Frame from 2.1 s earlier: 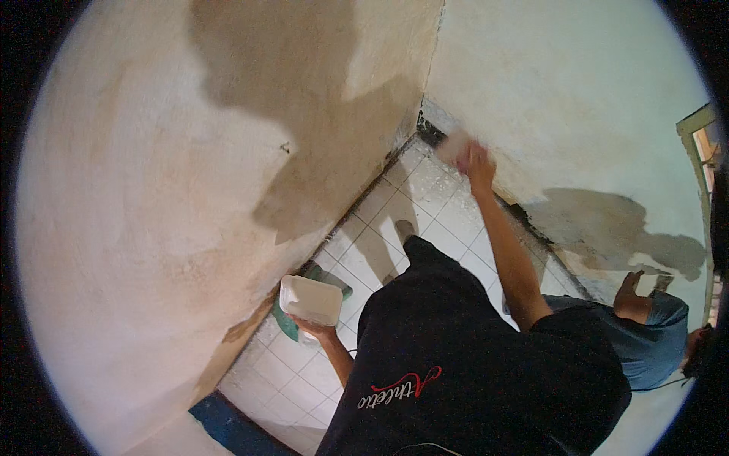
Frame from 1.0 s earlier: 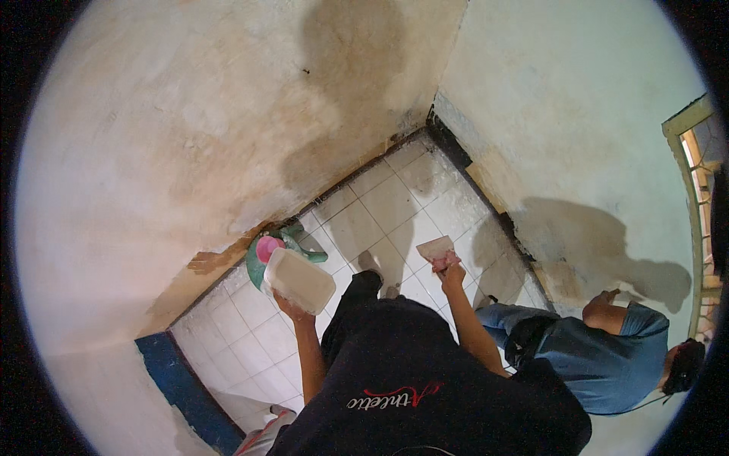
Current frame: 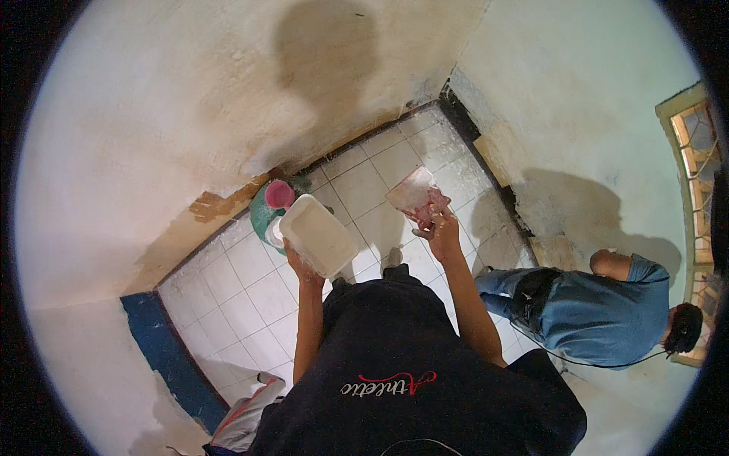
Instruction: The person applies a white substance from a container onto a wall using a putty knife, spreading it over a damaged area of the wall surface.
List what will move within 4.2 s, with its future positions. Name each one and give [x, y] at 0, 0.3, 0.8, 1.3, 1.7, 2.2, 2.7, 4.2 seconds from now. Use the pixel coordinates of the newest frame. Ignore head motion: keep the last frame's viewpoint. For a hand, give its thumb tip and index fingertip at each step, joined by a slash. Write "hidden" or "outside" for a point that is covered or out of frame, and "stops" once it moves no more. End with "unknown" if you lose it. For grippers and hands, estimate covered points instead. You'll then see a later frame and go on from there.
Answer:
white plastic container: [319, 236] [304, 241] [284, 252] [297, 244] [294, 240] [302, 248] [295, 250] [286, 248]
pink putty knife: [417, 196] [345, 217] [292, 242] [290, 235] [295, 241] [296, 248] [293, 243] [265, 254]
left hand: [284, 239]/[300, 221] [269, 245]/[289, 228] [256, 250]/[279, 234] [261, 240]/[290, 224] [262, 239]/[287, 223] [270, 244]/[297, 233] [260, 248]/[285, 233] [254, 249]/[278, 233]
right hand: [432, 207]/[427, 201] [363, 230]/[358, 224] [307, 251]/[306, 241] [305, 243]/[307, 235] [306, 237]/[304, 224] [304, 246]/[302, 236] [303, 240]/[303, 232] [271, 259]/[270, 246]

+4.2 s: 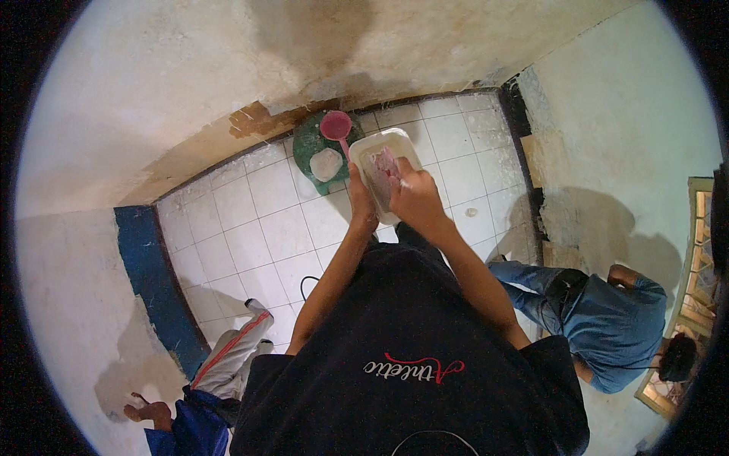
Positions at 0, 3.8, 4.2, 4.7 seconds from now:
white plastic container: [384, 174] [404, 147] [411, 146] [410, 147]
pink putty knife: [387, 170] [426, 110] [418, 113] [429, 139]
left hand: [347, 165]/[374, 157] [358, 139]/[380, 124] [366, 134]/[390, 124] [368, 137]/[397, 133]
right hand: [395, 178]/[395, 163] [455, 128]/[453, 106] [448, 130]/[438, 116] [463, 156]/[455, 144]

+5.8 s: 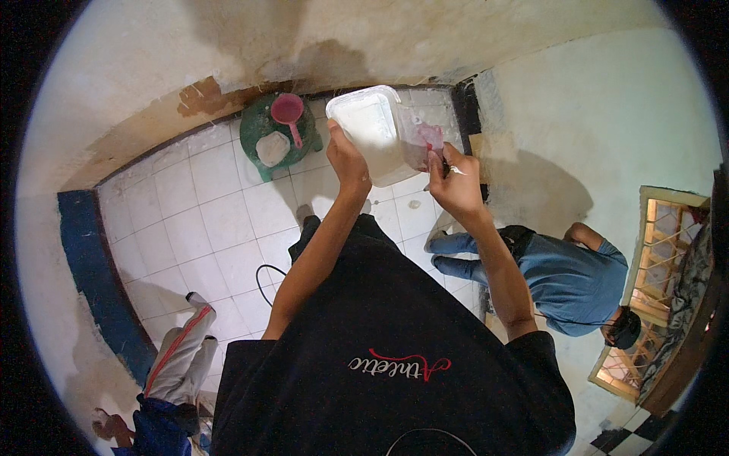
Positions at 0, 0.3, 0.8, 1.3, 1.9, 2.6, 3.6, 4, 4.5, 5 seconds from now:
white plastic container: [371, 135] [370, 140] [383, 141] [373, 143] [373, 148] [358, 153] [352, 152] [358, 150] [361, 150] [365, 159]
pink putty knife: [420, 139] [402, 151] [413, 135] [401, 144] [378, 145] [364, 151] [373, 140] [378, 127] [386, 141] [383, 150]
left hand: [328, 123]/[356, 117] [333, 128]/[358, 127] [342, 130]/[366, 122] [336, 137]/[362, 124] [335, 142]/[362, 130] [325, 149]/[347, 137] [317, 147]/[340, 134] [328, 144]/[350, 132] [325, 141]/[353, 131] [332, 143]/[353, 136]
right hand: [434, 155]/[436, 157] [417, 167]/[418, 169] [438, 147]/[439, 144] [413, 159]/[414, 160] [395, 155]/[393, 132] [376, 165]/[374, 137] [386, 155]/[384, 128] [389, 150]/[390, 123] [400, 149]/[397, 131] [398, 155]/[396, 139]

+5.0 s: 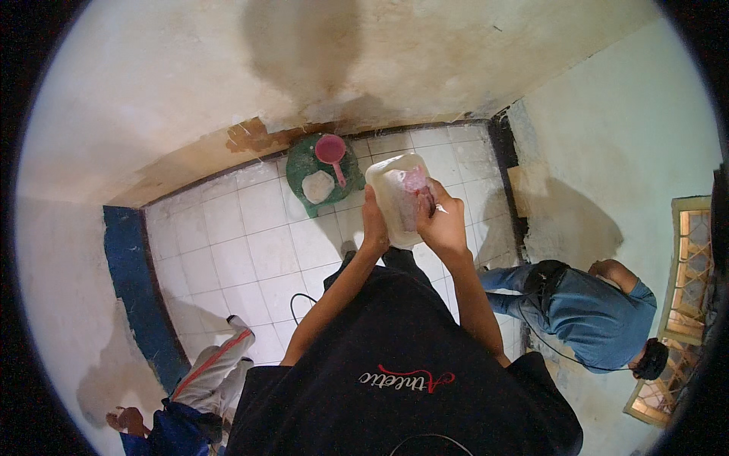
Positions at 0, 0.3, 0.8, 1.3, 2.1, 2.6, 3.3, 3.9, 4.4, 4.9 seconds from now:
white plastic container: [398, 199] [399, 204] [399, 208] [392, 206] [387, 202] [379, 207] [374, 210] [384, 211] [379, 210] [373, 212]
pink putty knife: [410, 193] [413, 196] [408, 201] [400, 202] [391, 198] [387, 202] [382, 207] [395, 201] [391, 197] [386, 207]
left hand: [366, 185]/[387, 179] [365, 189]/[390, 184] [365, 192]/[391, 189] [358, 192]/[386, 187] [352, 189]/[378, 182] [347, 194]/[373, 186] [339, 202]/[365, 188] [348, 201]/[373, 190] [343, 198]/[370, 186] [338, 204]/[362, 193]
right hand: [424, 197]/[421, 182] [423, 201]/[421, 189] [418, 201]/[416, 190] [412, 202]/[412, 190] [401, 202]/[400, 188] [397, 202]/[396, 193] [393, 207]/[391, 199] [404, 205]/[403, 199] [400, 202]/[403, 196] [387, 211]/[392, 201]

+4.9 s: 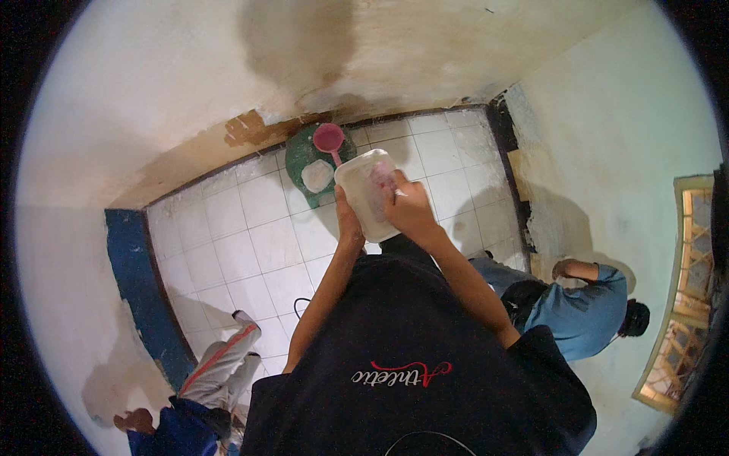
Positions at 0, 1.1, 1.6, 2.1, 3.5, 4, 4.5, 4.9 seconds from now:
white plastic container: [370, 195] [388, 197] [392, 163] [396, 130] [338, 144] [318, 149] [308, 159] [302, 164]
pink putty knife: [382, 187] [398, 191] [401, 149] [411, 115] [324, 133] [312, 141] [296, 156] [287, 159]
left hand: [335, 188]/[359, 177] [355, 181]/[381, 174] unknown
right hand: [383, 191]/[388, 181] [404, 190]/[411, 178] [404, 145]/[409, 136] [415, 114]/[417, 105] [350, 127]/[329, 120] [335, 140]/[317, 134] [320, 152]/[310, 147] [309, 161]/[297, 158]

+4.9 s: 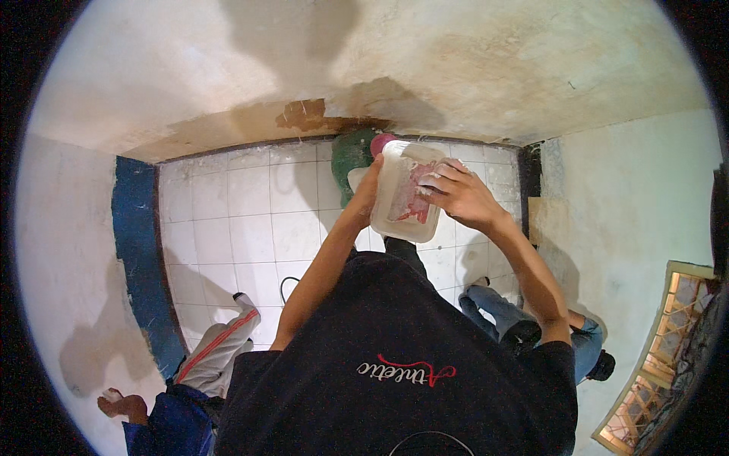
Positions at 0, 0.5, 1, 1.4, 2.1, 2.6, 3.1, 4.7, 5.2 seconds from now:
white plastic container: [408, 192] [401, 193] [404, 196] [411, 192] [394, 191] [391, 188] [396, 190] [382, 186] [365, 166]
pink putty knife: [415, 192] [414, 194] [409, 194] [409, 191] [410, 185] [410, 183] [413, 182] [402, 185] [395, 165]
left hand: [378, 155]/[406, 162] [375, 156]/[401, 165] [375, 168]/[401, 171] [375, 170]/[401, 171] [360, 172]/[390, 168] [362, 171]/[386, 166] [367, 171]/[393, 168] [349, 167]/[371, 166] [337, 155]/[358, 148]
right hand: [439, 202]/[426, 194] [431, 206]/[422, 198] [431, 205]/[417, 189] [414, 199]/[422, 183] [414, 191]/[416, 188] [418, 191]/[422, 186] [419, 190]/[425, 185] [418, 182]/[418, 182] [410, 178]/[405, 169]

